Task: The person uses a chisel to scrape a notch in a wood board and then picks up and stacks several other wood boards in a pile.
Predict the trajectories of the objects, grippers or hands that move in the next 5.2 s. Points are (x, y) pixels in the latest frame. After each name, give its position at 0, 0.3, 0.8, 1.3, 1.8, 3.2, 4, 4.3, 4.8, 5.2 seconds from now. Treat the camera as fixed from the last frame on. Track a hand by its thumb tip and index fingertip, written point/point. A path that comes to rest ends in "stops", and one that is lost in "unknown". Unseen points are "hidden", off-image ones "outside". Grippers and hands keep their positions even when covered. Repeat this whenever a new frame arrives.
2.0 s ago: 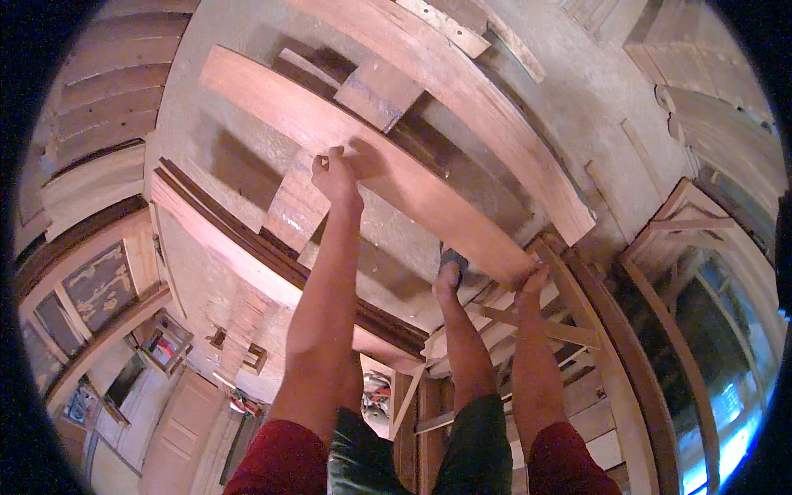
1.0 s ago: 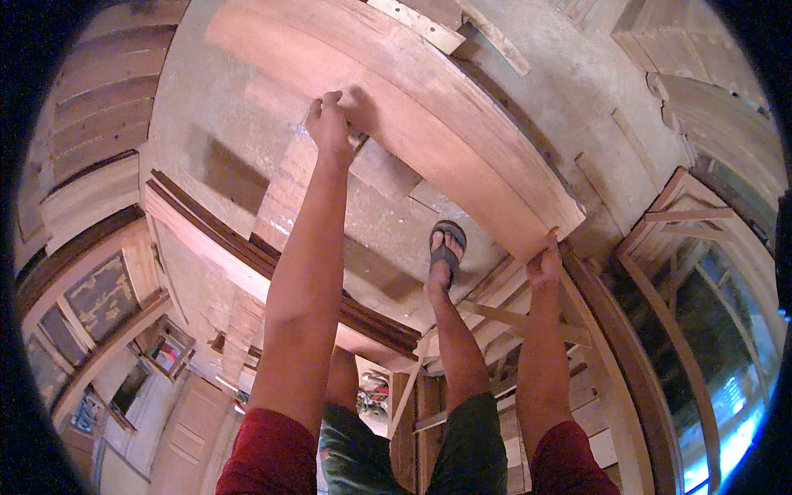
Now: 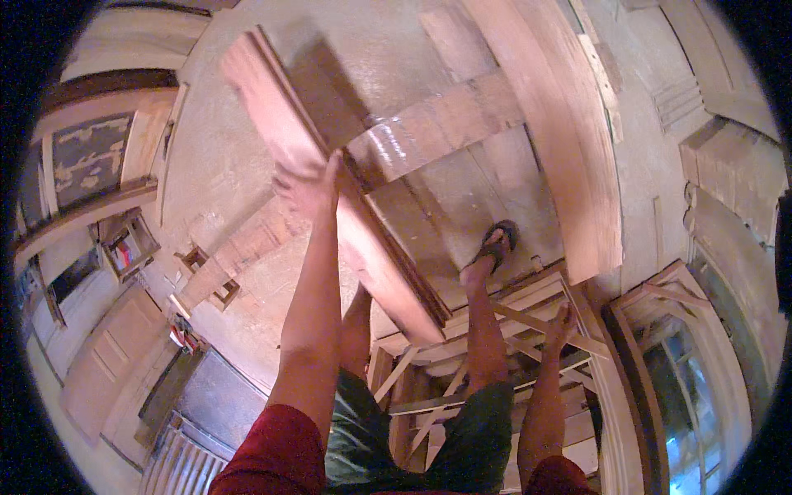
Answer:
pink wood board with striped grain: (337, 205) (311, 182) (328, 89) (586, 198) (458, 178) (466, 141) (514, 166) stops
brown wood board with grey patch: hidden hidden (322, 195) (322, 195) (322, 195) (322, 195) (284, 179) (263, 136) (472, 185) (418, 188)
left hand: (351, 155)/(286, 154) (339, 189)/(277, 187) outside (577, 222)/(605, 206) (438, 176)/(472, 171) (430, 83)/(399, 65) (299, 186)/(261, 176) (211, 99)/(216, 61) (436, 179)/(482, 168) (399, 191)/(428, 192)
right hand: (561, 307)/(570, 303) (479, 285)/(487, 274) (431, 213)/(444, 202) (643, 391)/(639, 346) (535, 300)/(512, 295) (552, 285)/(557, 284) (363, 291)/(378, 276) (342, 260)/(356, 233) (613, 402)/(612, 354) (506, 325)/(490, 329)

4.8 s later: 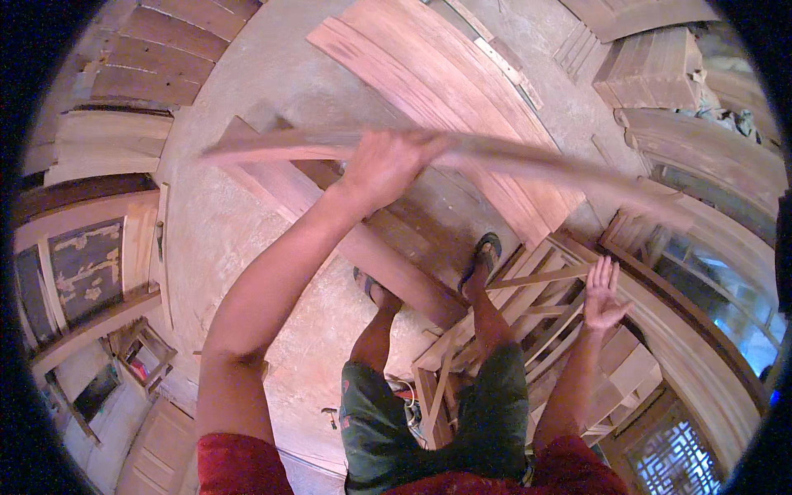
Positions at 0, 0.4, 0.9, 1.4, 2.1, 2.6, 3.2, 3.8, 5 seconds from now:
brown wood board with grey patch: (445, 148) (406, 193) (411, 192) (417, 171) (424, 163) stops
reddish wood board with dark streaks: (353, 241) (353, 241) (353, 241) (353, 241) (349, 245) (336, 239) (315, 260) (246, 272) (386, 232)
left hand: (423, 160)/(447, 143) (394, 204)/(416, 196) (367, 192)/(365, 169) (363, 140)/(366, 144) (339, 212)/(289, 234) (336, 218)/(290, 241) (319, 242)/(280, 255) (231, 269)/(228, 259) (372, 236)/(392, 219)
right hand: (635, 297)/(612, 261) (519, 290)/(508, 302) (510, 276)/(504, 277) (516, 257)/(510, 256) (448, 289)/(457, 273) (404, 292)/(417, 275) (387, 302)/(399, 284) (344, 323)/(352, 311) (494, 304)/(492, 302)

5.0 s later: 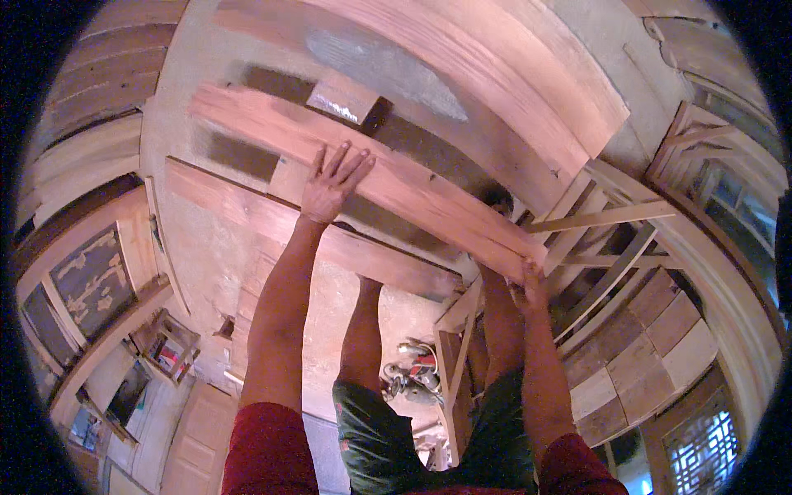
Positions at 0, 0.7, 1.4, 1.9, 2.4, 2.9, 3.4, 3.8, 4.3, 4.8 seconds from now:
reddish wood board with dark streaks: (371, 173) (379, 143) (410, 130) (408, 134) (396, 114) stops
pinkish brown wood board with knot: (316, 238) (316, 238) (316, 238) (316, 238) (316, 238) (263, 227) (177, 260) (80, 266) (296, 234) (359, 178)
left hand: (355, 181)/(376, 156) (327, 116)/(324, 125) (350, 96)/(352, 102) (337, 100)/(342, 103) (314, 145)/(288, 145) (295, 234)/(293, 234) (213, 241)/(221, 231) (146, 229)/(146, 211) (315, 226)/(330, 210) (299, 193)/(285, 173)
right hand: (528, 258)/(525, 255) (520, 232)/(520, 227) (534, 234)/(535, 232) (534, 222)/(528, 220) (535, 241)/(544, 238) (389, 250)/(408, 244) (358, 267)/(368, 258) (471, 230)/(445, 187) (533, 284)/(523, 280) (509, 269)/(506, 266)

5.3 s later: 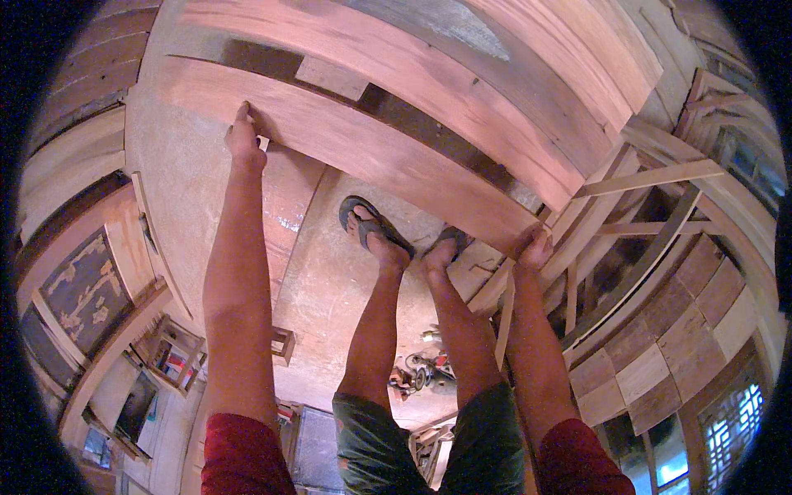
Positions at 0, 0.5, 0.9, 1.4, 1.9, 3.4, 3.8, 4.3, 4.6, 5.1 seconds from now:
pinkish brown wood board with knot: (359, 142) (367, 120) (365, 118) (357, 107) (320, 94) (320, 94) hidden hidden hidden hidden
left hand: (241, 105)/(251, 113) (255, 77)/(260, 84) (255, 89)/(255, 92) (267, 82)/(254, 90) (371, 373)/(366, 349) (390, 476)/(386, 470) (404, 473)/(405, 468) (399, 478)/(398, 475) (393, 468)/(398, 462) (410, 481)/(414, 477)
right hand: (541, 226)/(532, 226) (543, 211)/(536, 214) (546, 205)/(532, 207) (549, 210)/(541, 210) (480, 375)/(493, 344) (243, 423)/(243, 413) (296, 426)/(294, 415) (289, 463)/(287, 457) (325, 471)/(323, 467) (330, 462)/(329, 459)

